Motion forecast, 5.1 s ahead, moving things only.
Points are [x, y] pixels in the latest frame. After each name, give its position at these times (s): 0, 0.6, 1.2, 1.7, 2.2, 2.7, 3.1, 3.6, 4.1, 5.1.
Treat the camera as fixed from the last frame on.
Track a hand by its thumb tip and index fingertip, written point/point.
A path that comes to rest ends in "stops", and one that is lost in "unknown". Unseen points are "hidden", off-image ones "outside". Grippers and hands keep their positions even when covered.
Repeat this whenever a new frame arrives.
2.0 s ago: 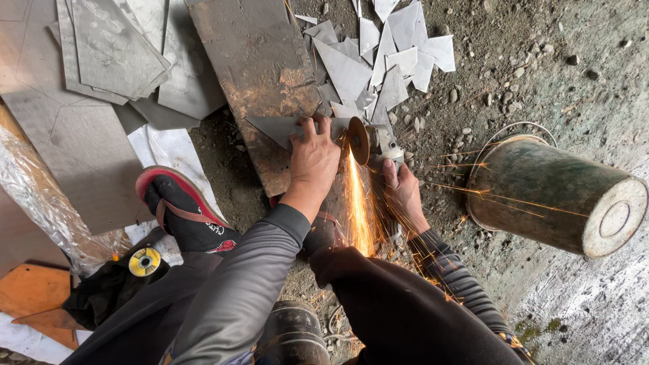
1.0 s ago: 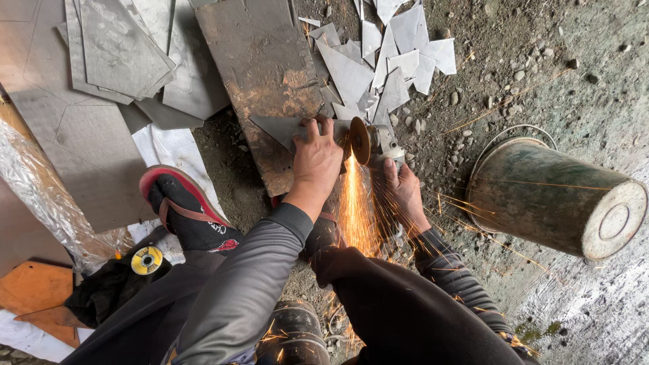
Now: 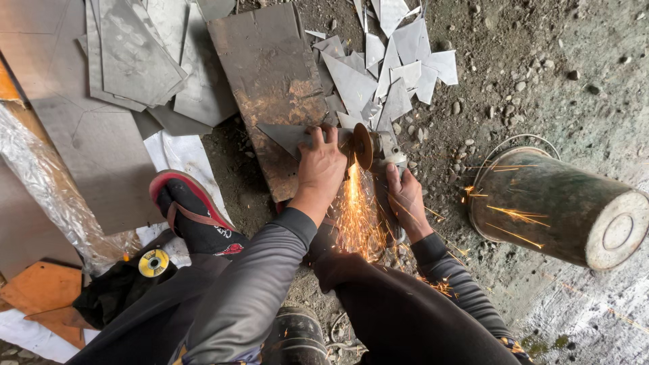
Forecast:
angle grinder: [387, 167] [389, 161] [387, 157] [385, 161] [418, 190] [416, 204] [411, 198] [403, 195] [380, 173] [379, 159]
kite-shaped metal piece: [304, 140] [305, 137] [306, 133] [306, 135] [308, 144] [298, 174] [289, 103] [284, 103] [280, 121] [281, 121]
left hand: [330, 162]/[325, 160] [333, 156]/[327, 148] [334, 157]/[328, 149] [336, 154]/[328, 144] [338, 142]/[339, 129] [302, 152]/[292, 147] [263, 109]/[264, 110] [273, 123]/[273, 121] [273, 140]/[276, 137] [276, 141]/[278, 138]
right hand: [391, 166]/[394, 179] [394, 163]/[395, 169] [393, 157]/[395, 165] [391, 160]/[395, 177] [432, 188]/[419, 193] [431, 198]/[414, 207] [426, 195]/[413, 204] [417, 192]/[407, 205] [393, 170]/[385, 174] [389, 153]/[386, 165]

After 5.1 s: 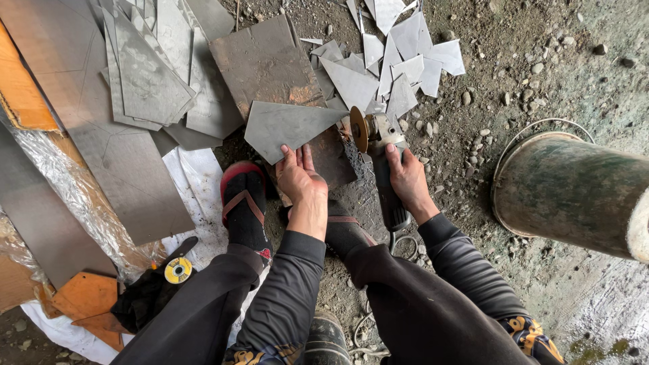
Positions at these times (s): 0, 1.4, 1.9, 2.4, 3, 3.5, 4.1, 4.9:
angle grinder: [383, 154] [384, 148] [384, 147] [383, 148] [386, 150] [410, 160] [408, 163] [395, 159]
kite-shaped metal piece: [286, 128] [285, 127] [284, 127] [283, 127] [282, 127] [88, 4] [99, 174] [181, 82]
long rectangular metal sheet: [101, 117] [101, 117] [101, 117] [101, 117] [101, 117] [101, 117] [101, 117] [71, 80]
left hand: [282, 147]/[286, 144] [283, 147]/[287, 145] [283, 147]/[287, 144] [283, 147]/[288, 145] [281, 146]/[285, 144] [105, 18]/[112, 20] [120, 125]/[141, 114] [107, 165]/[93, 167]
right hand: [391, 147]/[392, 159] [392, 141]/[392, 153] [391, 140]/[392, 157] [392, 140]/[391, 157] [394, 142]/[393, 152] [422, 152]/[417, 166] [420, 154]/[410, 167] [408, 150]/[396, 162]

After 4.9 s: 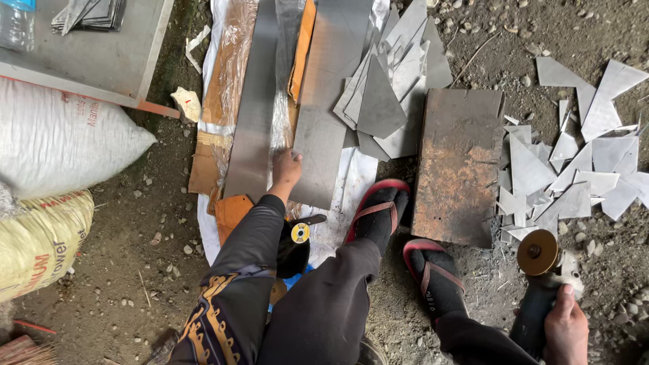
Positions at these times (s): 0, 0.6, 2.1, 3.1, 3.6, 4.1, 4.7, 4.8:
angle grinder: [546, 286] [548, 289] [555, 314] [564, 294] [564, 290] [564, 292] [569, 289] [570, 288]
long rectangular metal sheet: [327, 96] [326, 94] [475, 215] [494, 189] [495, 182] [487, 197] [485, 206] [486, 205]
left hand: [302, 154]/[292, 151] [284, 140]/[282, 147] [379, 197]/[370, 200] [391, 196]/[377, 203] [401, 211]/[389, 221] [392, 237]/[379, 245] [393, 259]/[385, 264] [394, 256]/[385, 264]
right hand: [571, 287]/[543, 290] [571, 291]/[543, 296] [585, 303]/[565, 300] [590, 300]/[568, 303] [588, 296]/[564, 301] [592, 295]/[567, 303] [593, 291]/[570, 295] [593, 291]/[571, 294]

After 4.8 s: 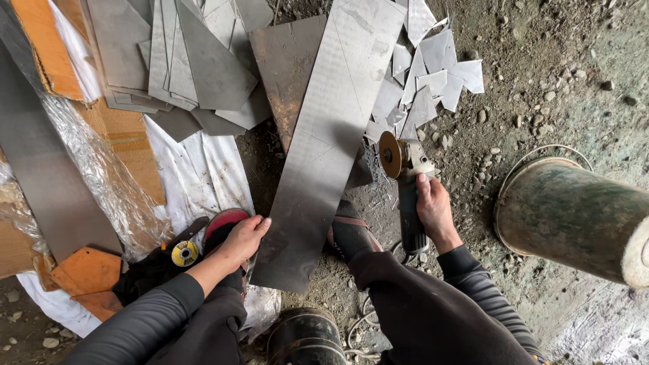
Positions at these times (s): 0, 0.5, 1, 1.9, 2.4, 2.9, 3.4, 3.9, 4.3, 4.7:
angle grinder: [410, 178] [410, 182] [405, 175] [400, 167] [403, 160] [405, 156] [404, 156] [403, 148] stops
left hand: [269, 217]/[266, 228] [322, 119]/[307, 77] [331, 134]/[317, 86] [320, 128]/[312, 119] [321, 128]/[313, 123] [324, 127]/[315, 121] [325, 124]/[316, 118] stops
right hand: [423, 175]/[412, 181] [422, 177]/[417, 181] [414, 170]/[417, 178] [408, 160]/[410, 165] [411, 158]/[413, 164] [411, 151]/[415, 159] [408, 152]/[412, 158] [411, 145]/[410, 156] [408, 143]/[413, 157] [407, 141]/[412, 151]

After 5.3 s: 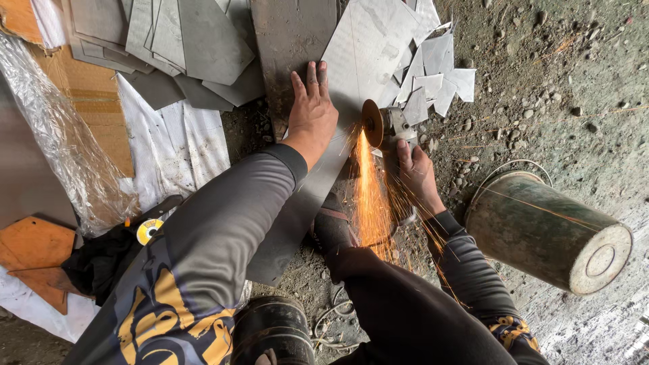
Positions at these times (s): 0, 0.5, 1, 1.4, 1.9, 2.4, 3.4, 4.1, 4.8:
angle grinder: [394, 145] [394, 143] [396, 142] [395, 142] [395, 141] [397, 141] [397, 135] [396, 132] [395, 130]
right hand: [402, 142]/[403, 159] [402, 138]/[401, 151] [404, 138]/[400, 152] [403, 139]/[405, 149] [404, 137]/[401, 149] [404, 137]/[404, 148] [405, 130]/[406, 142] stops

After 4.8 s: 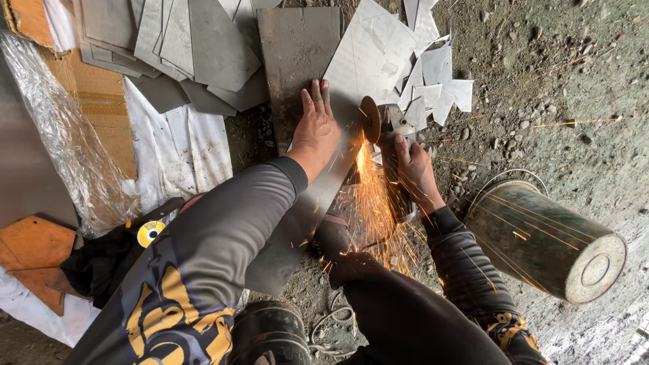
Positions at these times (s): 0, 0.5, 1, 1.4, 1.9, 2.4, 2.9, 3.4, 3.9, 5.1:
angle grinder: [392, 140] [393, 136] [393, 134] [393, 132] [394, 133] [393, 131] [393, 129] [392, 126] [391, 124] [391, 116]
right hand: [399, 137]/[403, 151] [400, 133]/[395, 144] [399, 130]/[398, 140] [401, 128]/[397, 143] [400, 130]/[398, 137] [400, 129]/[399, 142] [398, 124]/[401, 136] [399, 123]/[400, 133] [399, 119]/[396, 129] [398, 112]/[398, 123]

